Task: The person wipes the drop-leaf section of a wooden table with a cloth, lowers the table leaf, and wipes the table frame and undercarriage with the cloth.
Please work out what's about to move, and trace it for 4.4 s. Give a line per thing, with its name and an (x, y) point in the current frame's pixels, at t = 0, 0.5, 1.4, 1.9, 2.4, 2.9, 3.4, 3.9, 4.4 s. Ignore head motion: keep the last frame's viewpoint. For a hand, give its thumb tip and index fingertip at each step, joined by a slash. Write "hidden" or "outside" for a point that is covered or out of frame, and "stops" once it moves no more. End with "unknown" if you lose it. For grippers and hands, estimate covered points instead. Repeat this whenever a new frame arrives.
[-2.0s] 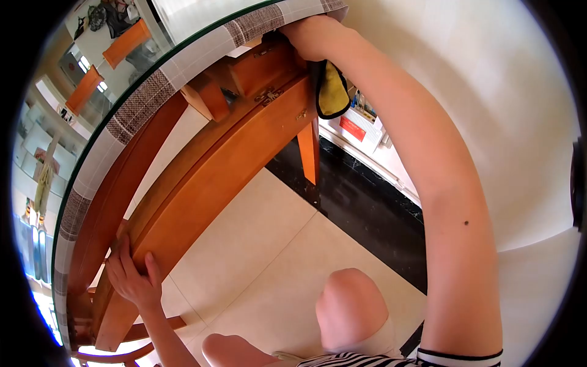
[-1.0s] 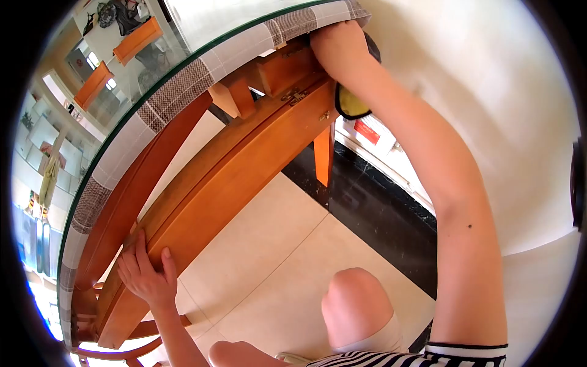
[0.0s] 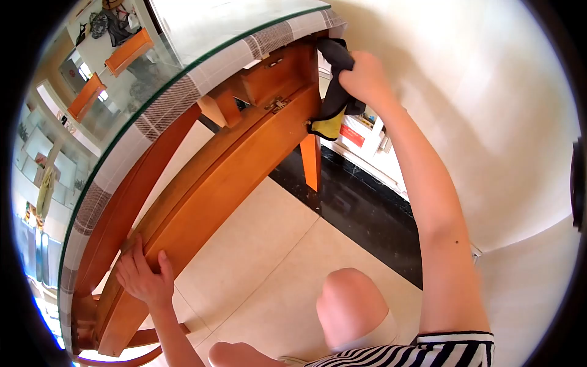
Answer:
dark grey and yellow cloth: (336, 92) (318, 87) (268, 111) (299, 92) (278, 94) (302, 98) (272, 99) (194, 192) (151, 245)
long hinged wooden table flap: (216, 193) (217, 187) (207, 200) (204, 198) (211, 193) (212, 195) (203, 206) (167, 241) (144, 282)
left hand: (159, 250)/(136, 235) (158, 250)/(134, 235) (161, 248)/(136, 234) (161, 251)/(135, 237) (164, 252)/(137, 239) (162, 252)/(135, 240) (162, 252)/(136, 239) (155, 265)/(133, 249) (123, 306)/(108, 298)
right hand: (344, 70)/(342, 66) (319, 61)/(323, 53) (225, 67)/(220, 57) (241, 96)/(229, 83) (204, 107)/(200, 102) (240, 109)/(238, 96) (222, 137)/(214, 134) (190, 168)/(190, 143) (144, 248)/(132, 240)

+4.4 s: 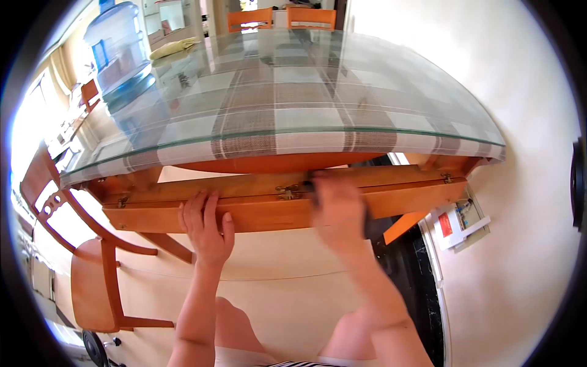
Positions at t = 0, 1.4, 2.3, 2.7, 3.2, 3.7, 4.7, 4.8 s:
dark grey and yellow cloth: (335, 197) (303, 246) hidden hidden hidden (318, 249) (262, 209) (264, 210)
long hinged wooden table flap: (280, 214) (233, 218) (223, 217) (224, 216) (229, 217) (232, 218) (226, 215) (224, 215)
right hand: (320, 193)/(319, 179) (329, 224)/(323, 215) (338, 170)/(335, 158) (335, 168)/(334, 156) (333, 165)/(333, 153) (329, 242)/(327, 224) (260, 195)/(268, 173) (261, 196)/(270, 173)

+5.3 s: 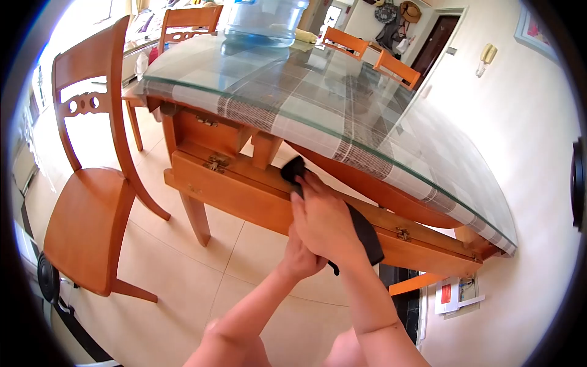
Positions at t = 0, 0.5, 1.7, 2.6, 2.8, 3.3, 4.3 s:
dark grey and yellow cloth: (349, 220) (309, 201) (270, 212) (265, 206) (262, 215) (226, 203) (191, 174)
long hinged wooden table flap: (298, 220) (276, 221) (285, 213) (298, 219) (300, 219) (306, 216) (291, 220)
left hand: (327, 243)/(324, 222) (246, 224)/(236, 207) (247, 211)/(202, 198) (247, 214)/(198, 197) (246, 214)/(198, 201) (232, 216)/(207, 203) (219, 215)/(211, 204)
right hand: (296, 197)/(302, 182) (344, 156)/(332, 153) (290, 157)/(290, 147) (271, 139)/(266, 121) (279, 171)/(268, 148) (212, 135)/(206, 110) (158, 112)/(163, 99)

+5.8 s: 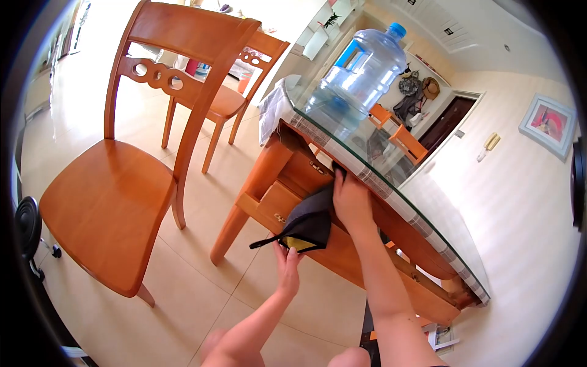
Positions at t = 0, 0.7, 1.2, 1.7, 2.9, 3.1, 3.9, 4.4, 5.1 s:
dark grey and yellow cloth: (310, 216) (318, 213) (319, 229) (333, 194) (343, 191) (304, 190) (291, 161) (275, 149) (313, 183)
left hand: (292, 248)/(273, 233) (303, 244)/(274, 230) (296, 245)/(287, 233) (324, 212)/(333, 192) (334, 199)/(352, 188) (303, 177)/(304, 158) (331, 149)/(328, 135) (320, 139)/(322, 126) (308, 211)/(315, 198)
right hand: (334, 175)/(345, 166) (348, 196)/(351, 183) (343, 243)/(346, 232) (421, 273)/(423, 267) (439, 245)/(449, 232) stops

